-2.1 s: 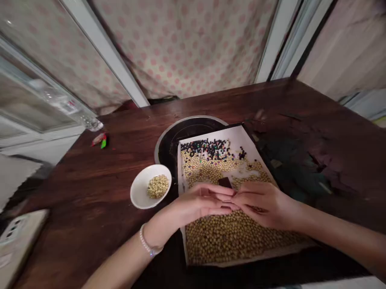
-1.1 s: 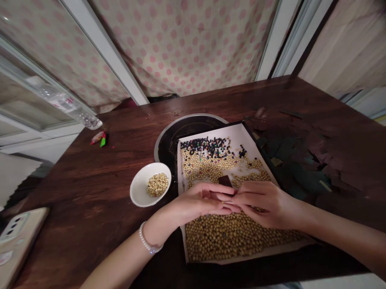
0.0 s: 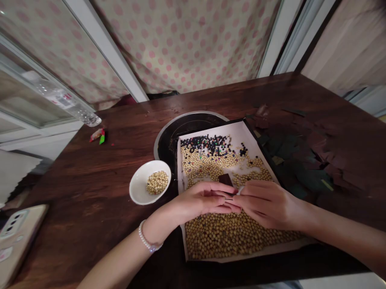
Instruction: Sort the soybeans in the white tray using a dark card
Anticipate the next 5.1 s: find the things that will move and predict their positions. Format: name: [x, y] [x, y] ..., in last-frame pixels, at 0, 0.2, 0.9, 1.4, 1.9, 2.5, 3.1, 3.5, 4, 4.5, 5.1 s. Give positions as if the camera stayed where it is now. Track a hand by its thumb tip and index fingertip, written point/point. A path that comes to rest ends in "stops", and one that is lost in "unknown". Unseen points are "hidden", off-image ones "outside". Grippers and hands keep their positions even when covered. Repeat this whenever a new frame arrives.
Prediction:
left hand: [229, 203]/[238, 193] [228, 202]/[238, 194] [229, 203]/[239, 198] [230, 203]/[239, 199] [231, 204]/[240, 199] [232, 207]/[241, 203] [230, 208]/[242, 202] [230, 208]/[243, 201] stops

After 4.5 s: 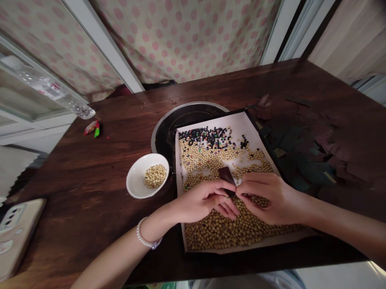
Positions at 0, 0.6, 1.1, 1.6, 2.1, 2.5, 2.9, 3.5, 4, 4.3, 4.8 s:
thin dark strip: [232, 194] [232, 194] [233, 195] [233, 194] [233, 192] [232, 191] [232, 193] [236, 183] [235, 180] [234, 181] [234, 174]
left hand: [230, 199]/[243, 192] [231, 199]/[244, 193] [231, 199]/[243, 193] [231, 200]/[244, 195] [229, 200]/[243, 192] [231, 198]/[243, 189] [230, 191]/[237, 197] [228, 194]/[234, 185] [231, 195]/[234, 181] [230, 188]/[229, 186] [223, 181]/[222, 181]
right hand: [244, 195]/[243, 203] [243, 196]/[242, 204] [245, 197]/[243, 203] [243, 196]/[242, 202] [245, 197]/[243, 203] [242, 194]/[243, 201] [244, 193]/[240, 198] [247, 185]/[242, 189] [246, 181]/[241, 185] [246, 182]/[240, 186] [246, 170]/[240, 142]

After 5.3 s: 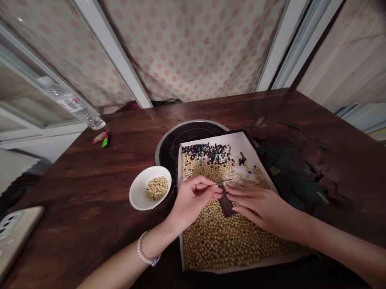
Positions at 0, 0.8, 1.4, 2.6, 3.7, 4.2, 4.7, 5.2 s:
thin dark strip: [226, 181] [239, 205] [238, 206] [237, 206] [236, 210] stops
left hand: [220, 188]/[217, 189] [230, 208]/[233, 211] [231, 209]/[234, 210] [227, 208]/[233, 201] [236, 215]/[238, 214] stops
right hand: [236, 207]/[225, 195] [237, 210]/[232, 207] [239, 207]/[235, 209] [246, 214]/[240, 216] [247, 216]/[242, 218] [247, 216]/[243, 219] [246, 219]/[241, 218] [245, 215]/[241, 217]

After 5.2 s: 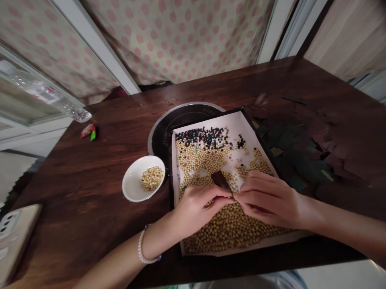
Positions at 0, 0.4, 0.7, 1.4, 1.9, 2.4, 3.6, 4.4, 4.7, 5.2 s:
dark brown card: [222, 183] [222, 183] [222, 183] [222, 183] [222, 183] [222, 183] [222, 183] [221, 188] [221, 190] [223, 193]
thin dark strip: [233, 197] [232, 196] [232, 196] [231, 192] [222, 173] [221, 171] hidden hidden hidden hidden
left hand: [231, 202]/[233, 199] [231, 202]/[232, 199] [230, 202]/[234, 200] [230, 201]/[235, 193] [214, 178]/[215, 179] [213, 178]/[214, 179] [218, 189]/[225, 188] [228, 215]/[223, 175] [224, 207]/[224, 176] [221, 208]/[228, 181]
right hand: [243, 201]/[238, 204] [243, 201]/[238, 206] [242, 199]/[238, 206] [243, 197]/[238, 200] [236, 180]/[229, 153] [240, 178]/[249, 187] [240, 187]/[236, 190] [235, 181]/[235, 187] [236, 189]/[235, 197] [240, 194]/[238, 201]

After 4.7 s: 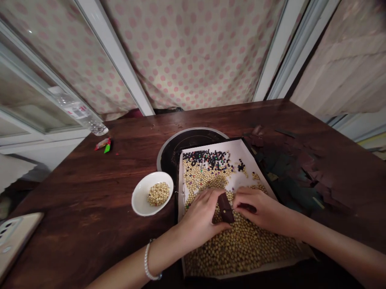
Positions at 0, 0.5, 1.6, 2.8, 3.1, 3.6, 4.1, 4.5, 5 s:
right hand: [240, 208]/[239, 216] [244, 213]/[242, 220] [245, 211]/[245, 216] [241, 215]/[242, 222] [241, 211]/[241, 218] [241, 216]/[237, 221] [242, 206]/[240, 212] [241, 213]/[239, 219] [241, 210]/[238, 215]

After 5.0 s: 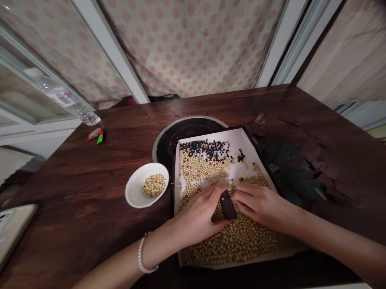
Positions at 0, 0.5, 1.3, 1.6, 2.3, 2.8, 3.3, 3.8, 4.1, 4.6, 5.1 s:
left hand: [226, 221]/[234, 189] [226, 220]/[233, 190] [227, 221]/[232, 189] [228, 221]/[233, 190] [224, 223]/[232, 187] [220, 224]/[238, 188] [220, 225]/[239, 187] [223, 225]/[238, 188] [230, 227]/[233, 185] [223, 214]/[233, 190] [219, 209]/[229, 191]
right hand: [237, 203]/[235, 207] [237, 204]/[235, 211] [240, 196]/[239, 203] [243, 198]/[242, 207] [241, 193]/[238, 200] [241, 199]/[244, 205] [243, 201]/[244, 206] [243, 205]/[244, 212] [239, 194]/[239, 202] [238, 200]/[237, 207] [241, 198]/[239, 205]

